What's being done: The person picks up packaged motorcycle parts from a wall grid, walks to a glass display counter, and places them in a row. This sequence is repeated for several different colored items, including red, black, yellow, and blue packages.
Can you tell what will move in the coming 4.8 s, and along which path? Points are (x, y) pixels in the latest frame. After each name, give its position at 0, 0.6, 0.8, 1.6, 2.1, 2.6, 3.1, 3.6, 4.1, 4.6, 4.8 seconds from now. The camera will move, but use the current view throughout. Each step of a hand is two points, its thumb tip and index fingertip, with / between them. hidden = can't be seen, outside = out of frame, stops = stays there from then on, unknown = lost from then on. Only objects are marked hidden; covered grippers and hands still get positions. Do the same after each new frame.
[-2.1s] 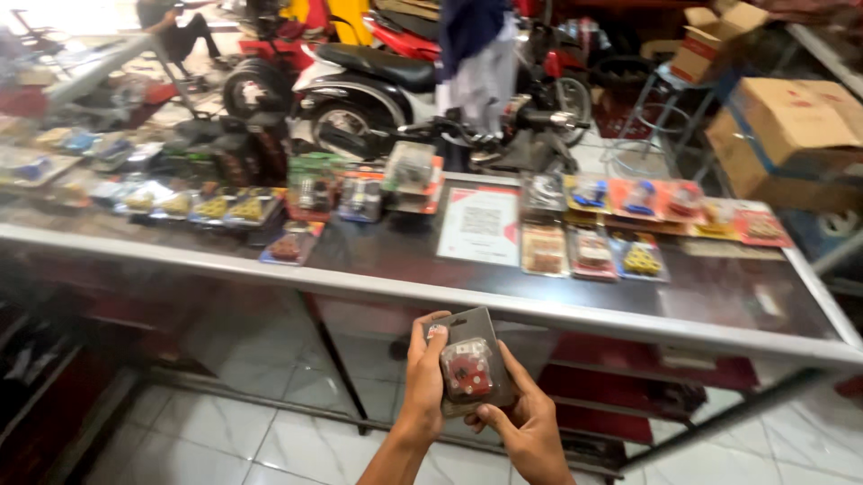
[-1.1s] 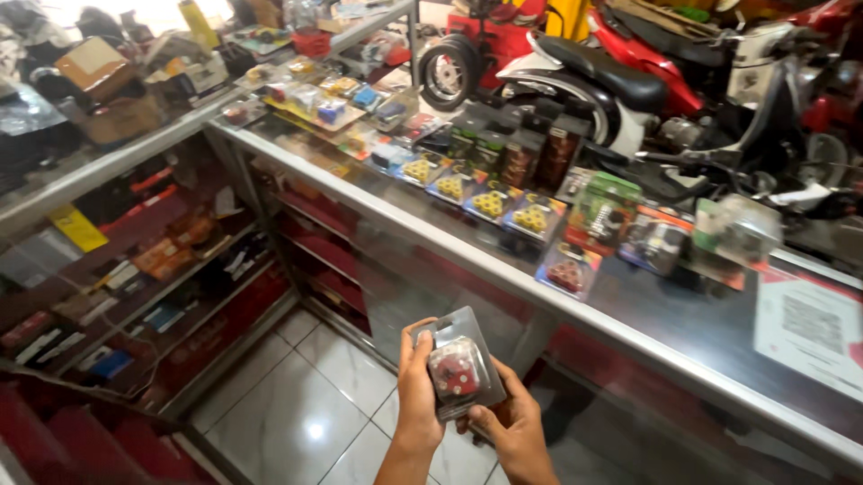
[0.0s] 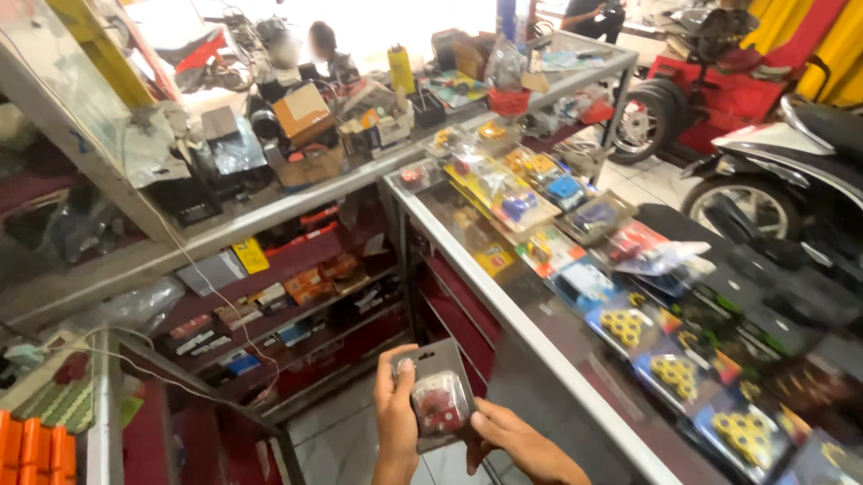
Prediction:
grey blister pack with round red part: (437, 396) (413, 297) (389, 274) (372, 218) (390, 174) (399, 158) (401, 158) (402, 157) (401, 153) stops
left hand: (406, 363)/(414, 352) (389, 290)/(398, 297) (370, 279)/(378, 289) (357, 229)/(367, 226) (374, 176)/(381, 173) (382, 158)/(389, 158) (387, 159)/(393, 156) (388, 158)/(395, 156) (384, 152)/(387, 143) (402, 175)/(404, 162) (427, 203)/(433, 191)
right hand: (475, 417)/(451, 417) (442, 309)/(436, 308) (416, 287)/(411, 285) (389, 232)/(385, 232) (403, 196)/(404, 192) (406, 182)/(411, 177) (409, 181)/(422, 174) (411, 180)/(424, 178) (414, 180)/(429, 181) (416, 219)/(431, 214) (432, 248)/(448, 245)

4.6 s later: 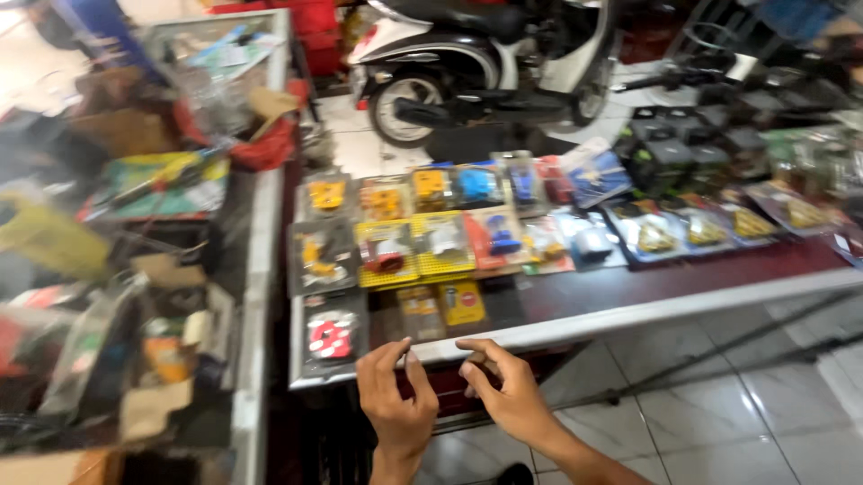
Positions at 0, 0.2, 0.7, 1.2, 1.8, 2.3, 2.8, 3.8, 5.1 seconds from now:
left hand: (411, 355)/(404, 341) (495, 344)/(498, 327) (723, 356)/(740, 333) outside outside outside outside outside unknown
right hand: (464, 370)/(457, 345) (542, 371)/(536, 347) (816, 424)/(816, 405) outside outside outside outside outside unknown

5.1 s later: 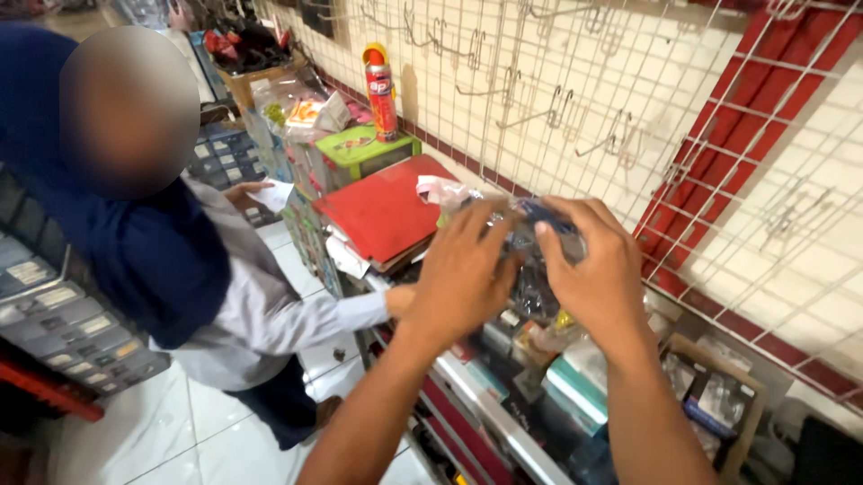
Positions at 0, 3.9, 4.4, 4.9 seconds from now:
grey blister pack with squarish red hook: hidden outside outside (389, 127)
right hand: (544, 226)/(548, 200) outside outside (396, 138)/(405, 115)

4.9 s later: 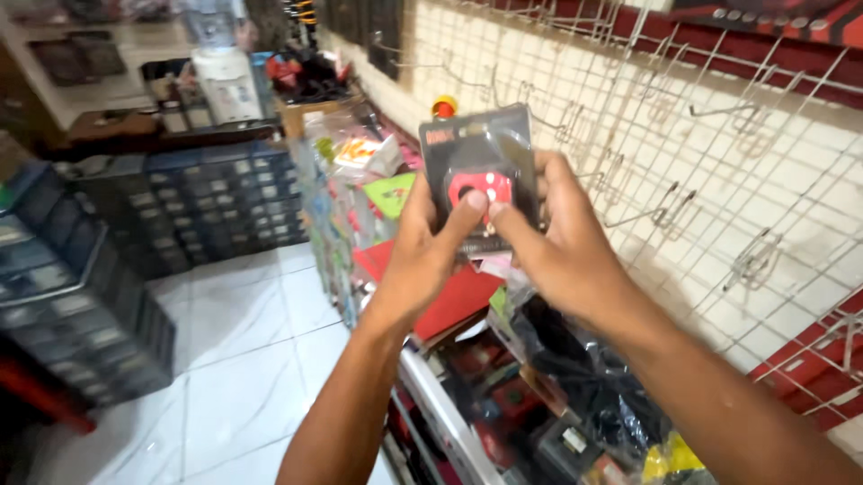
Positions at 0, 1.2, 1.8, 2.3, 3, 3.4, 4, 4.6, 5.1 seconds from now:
grey blister pack with squarish red hook: (480, 186) outside hidden hidden hidden hidden hidden hidden hidden
left hand: (477, 195)/(467, 151) outside unknown
right hand: (490, 203)/(503, 171) outside outside unknown

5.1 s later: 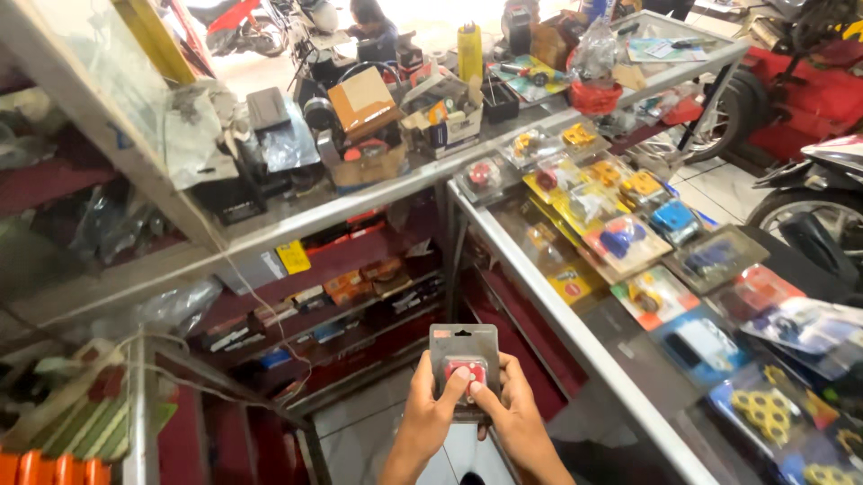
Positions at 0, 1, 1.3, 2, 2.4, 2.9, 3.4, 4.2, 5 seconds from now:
grey blister pack with squarish red hook: (465, 369) (475, 245) (467, 223) (454, 166) (466, 162) (470, 165) (470, 166) (464, 154) hidden
left hand: (463, 372)/(461, 357) (456, 248)/(461, 256) (456, 223)/(457, 237) (443, 161)/(448, 158) (457, 151)/(461, 151) (462, 155)/(468, 161) (464, 155)/(469, 162) (452, 148)/(454, 136) (556, 350)/(565, 347)
right hand: (473, 385)/(477, 359) (483, 261)/(493, 244) (476, 237)/(488, 225) (473, 190)/(479, 181) (485, 186)/(497, 182) (489, 186)/(497, 184) (491, 186)/(496, 184) (493, 205)/(504, 202) (558, 386)/(576, 385)

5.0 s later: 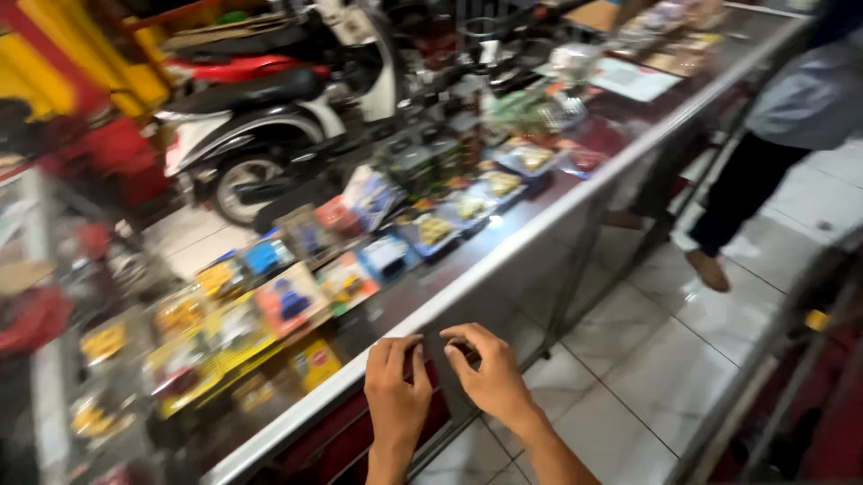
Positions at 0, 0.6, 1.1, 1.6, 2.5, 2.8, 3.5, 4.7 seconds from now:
left hand: (418, 349)/(416, 340) (631, 297)/(625, 298) (756, 256)/(760, 255) (798, 234)/(817, 226) outside outside outside outside
right hand: (447, 349)/(443, 333) (647, 311)/(648, 307) (766, 270)/(773, 277) (823, 247)/(830, 243) outside outside outside outside

